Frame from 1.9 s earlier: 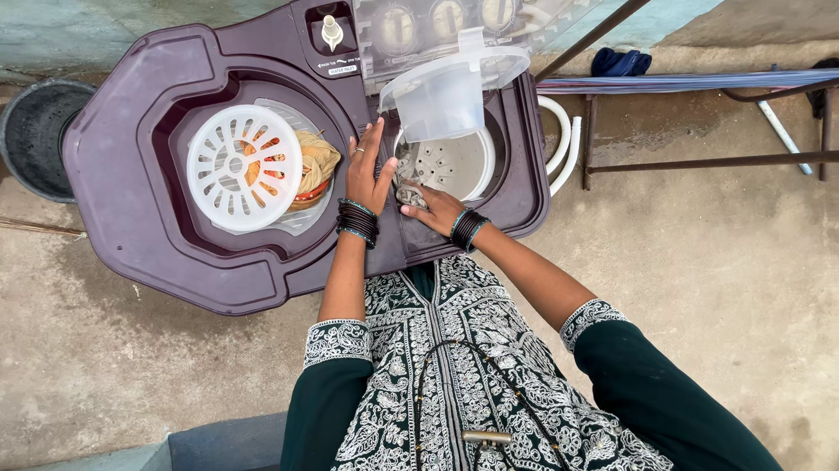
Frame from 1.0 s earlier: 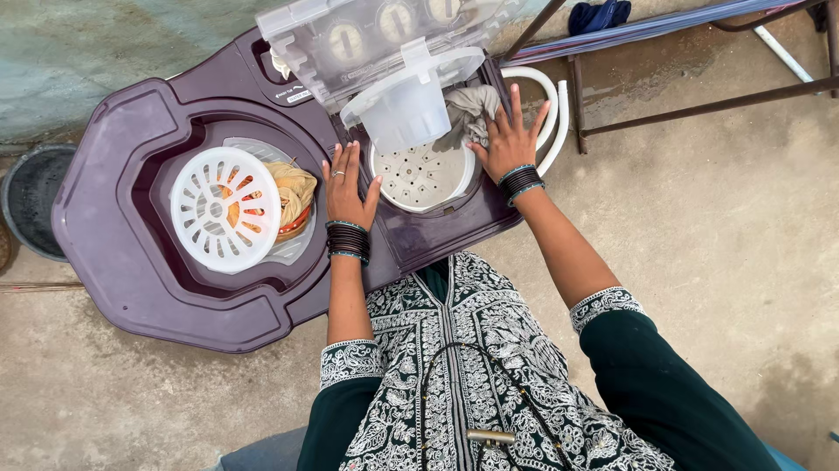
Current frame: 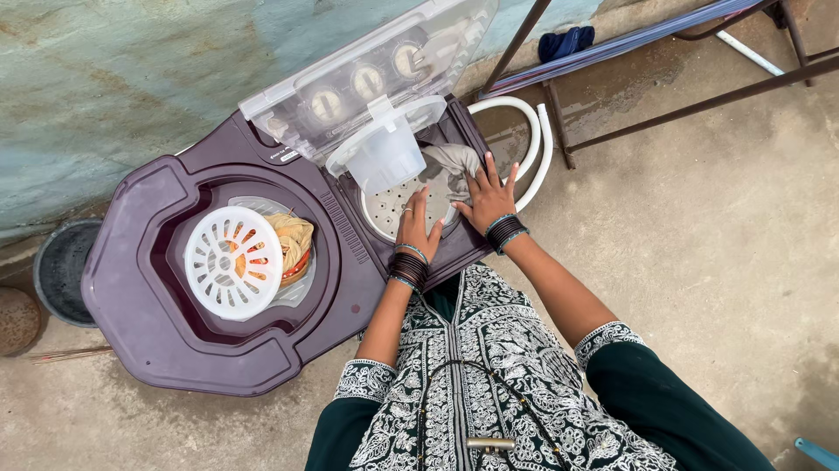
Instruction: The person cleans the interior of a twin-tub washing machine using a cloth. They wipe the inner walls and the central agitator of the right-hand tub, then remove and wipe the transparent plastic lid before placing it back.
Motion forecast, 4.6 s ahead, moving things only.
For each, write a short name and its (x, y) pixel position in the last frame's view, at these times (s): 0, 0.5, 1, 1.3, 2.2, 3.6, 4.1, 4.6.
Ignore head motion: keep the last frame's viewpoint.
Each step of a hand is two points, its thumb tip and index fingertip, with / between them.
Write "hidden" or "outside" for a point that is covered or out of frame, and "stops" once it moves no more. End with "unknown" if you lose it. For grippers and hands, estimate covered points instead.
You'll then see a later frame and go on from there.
grey cleaning cloth: (451, 173) (467, 160) (467, 176) (467, 164) (511, 63) (331, 186) (344, 166) hidden
large transparent washer lid: (374, 72) (374, 72) (374, 72) (374, 72) (374, 72) (319, 207) stops
left hand: (439, 220)/(424, 186) (474, 175)/(445, 149) (472, 188)/(451, 180) (468, 177)/(447, 175) (520, 122)/(493, 83) (462, 106)/(389, 69) (464, 101)/(391, 66) (465, 103)/(398, 70)
right hand: (453, 205)/(470, 172) (474, 179)/(473, 157) (490, 193)/(482, 176) (486, 184)/(477, 168) (520, 71)/(511, 15) (400, 150)/(368, 150) (404, 137)/(366, 138) (414, 155)/(398, 147)

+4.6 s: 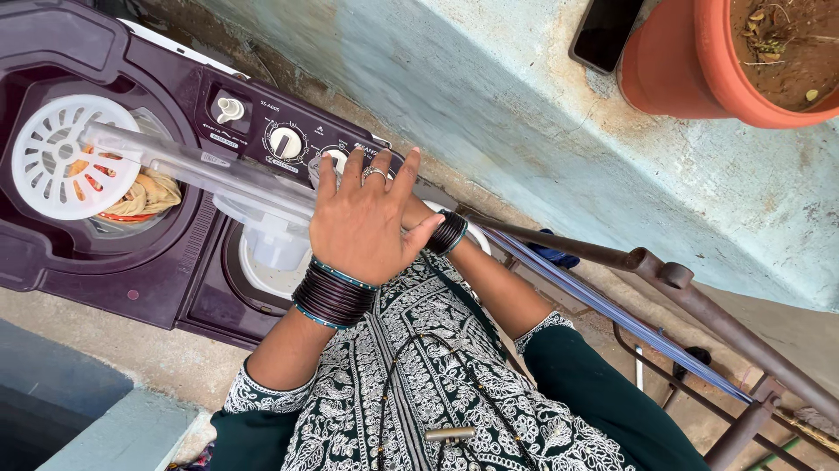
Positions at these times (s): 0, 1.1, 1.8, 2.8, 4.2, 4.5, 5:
grey cleaning cloth: hidden (463, 185) (483, 167) (355, 199) (424, 227) (423, 230) (407, 275)
large transparent washer lid: (243, 181) (226, 205) (226, 205) (221, 209) (292, 159) (324, 170) (338, 194)
left hand: (438, 215)/(410, 146) (441, 212)/(478, 162) (459, 199)/(490, 151) (337, 294)/(298, 194) (314, 193)/(359, 169) (325, 191)/(381, 174) (300, 237)/(318, 216)
right hand: (361, 210)/(355, 192) (474, 154)/(466, 159) (530, 92)/(544, 106) (359, 208)/(350, 185) (406, 224)/(429, 227) (405, 216)/(419, 225) (383, 277)/(397, 276)

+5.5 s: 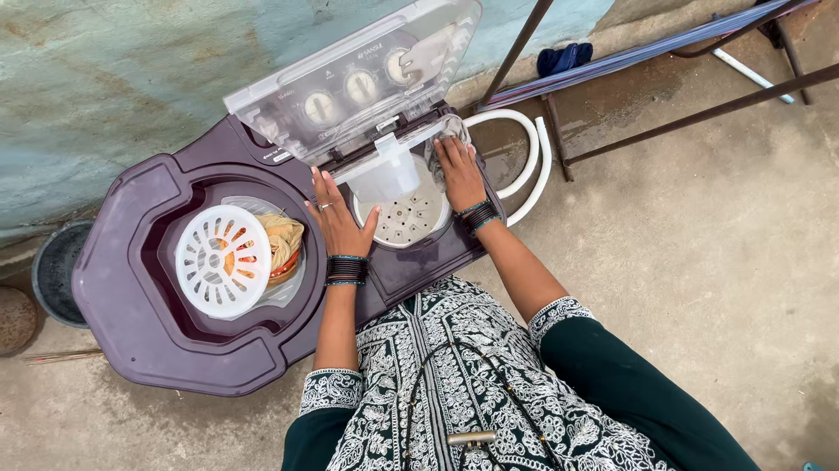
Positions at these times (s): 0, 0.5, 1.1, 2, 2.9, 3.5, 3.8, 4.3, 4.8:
grey cleaning cloth: (446, 141) (457, 163) (446, 147) (453, 168) (412, 248) (442, 238) (398, 263) (360, 231) (360, 237)
left hand: (379, 208)/(322, 173) (388, 219)/(327, 184) (377, 216)/(322, 185) (369, 215)/(325, 186) (339, 219)/(329, 189) (329, 216)/(321, 195) (329, 213)/(323, 197) (338, 238)/(325, 210) (331, 235)/(321, 208)
right hand: (449, 169)/(437, 141) (460, 195)/(448, 169) (443, 161)/(436, 146) (458, 182)/(445, 164) (431, 259)/(405, 246) (474, 242)/(450, 251) (423, 268)/(400, 276) (372, 253)/(347, 233) (371, 249)/(354, 243)

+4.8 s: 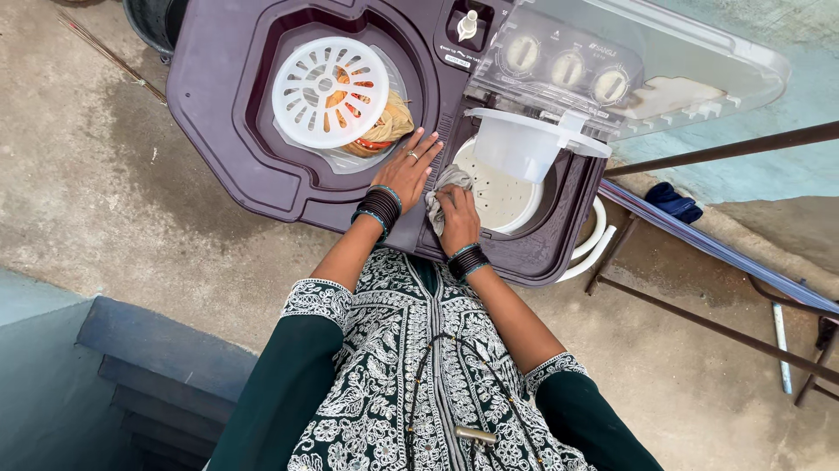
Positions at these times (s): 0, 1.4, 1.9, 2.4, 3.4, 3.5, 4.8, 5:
grey cleaning cloth: (446, 192) (458, 173) (453, 180) (460, 154) (453, 178) (459, 152) (458, 172) (459, 220)
right hand: (444, 209)/(437, 192) (452, 202)/(449, 166) (445, 180)/(450, 170) (458, 154)/(459, 141) (450, 185)/(454, 163) (456, 163)/(459, 141) (452, 177)/(456, 152) (434, 239)/(436, 218)

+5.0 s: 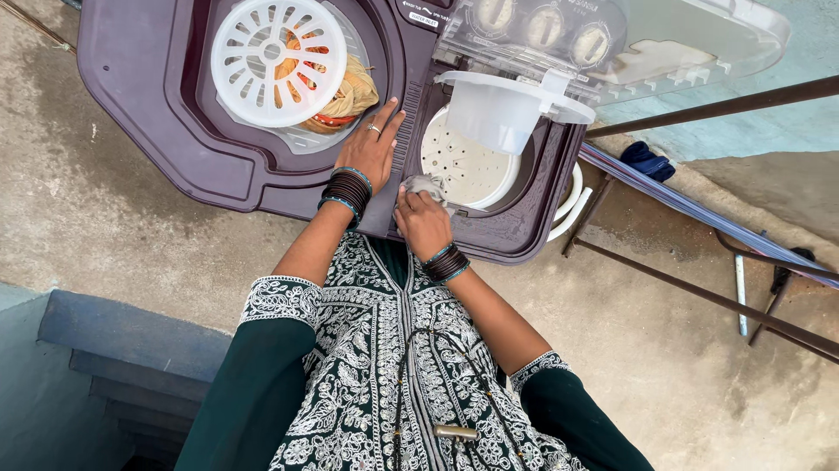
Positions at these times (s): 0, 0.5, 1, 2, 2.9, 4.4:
right hand: (399, 213)/(401, 191) (403, 230)/(397, 214) (428, 234)/(421, 227) (415, 236)/(411, 229) (398, 234)/(399, 228) (392, 230)/(396, 228)

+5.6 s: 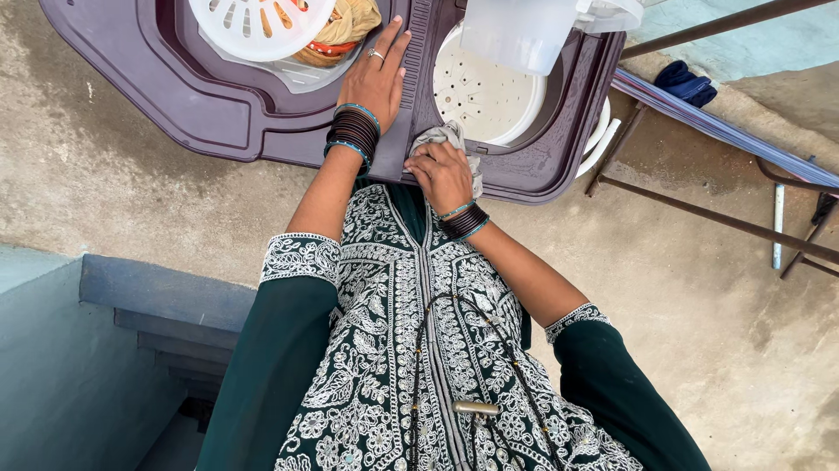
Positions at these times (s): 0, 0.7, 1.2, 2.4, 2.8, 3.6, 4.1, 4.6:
grey cleaning cloth: (444, 147) (433, 113) (445, 119) (445, 131) (435, 122) hidden hidden (425, 127)
right hand: (410, 171)/(410, 165) (418, 111)/(423, 108) (414, 138)/(418, 137) (418, 153)/(412, 141) (420, 134)/(415, 123) (434, 29)/(439, 26) (427, 20)/(432, 9) (429, 123)/(426, 114)

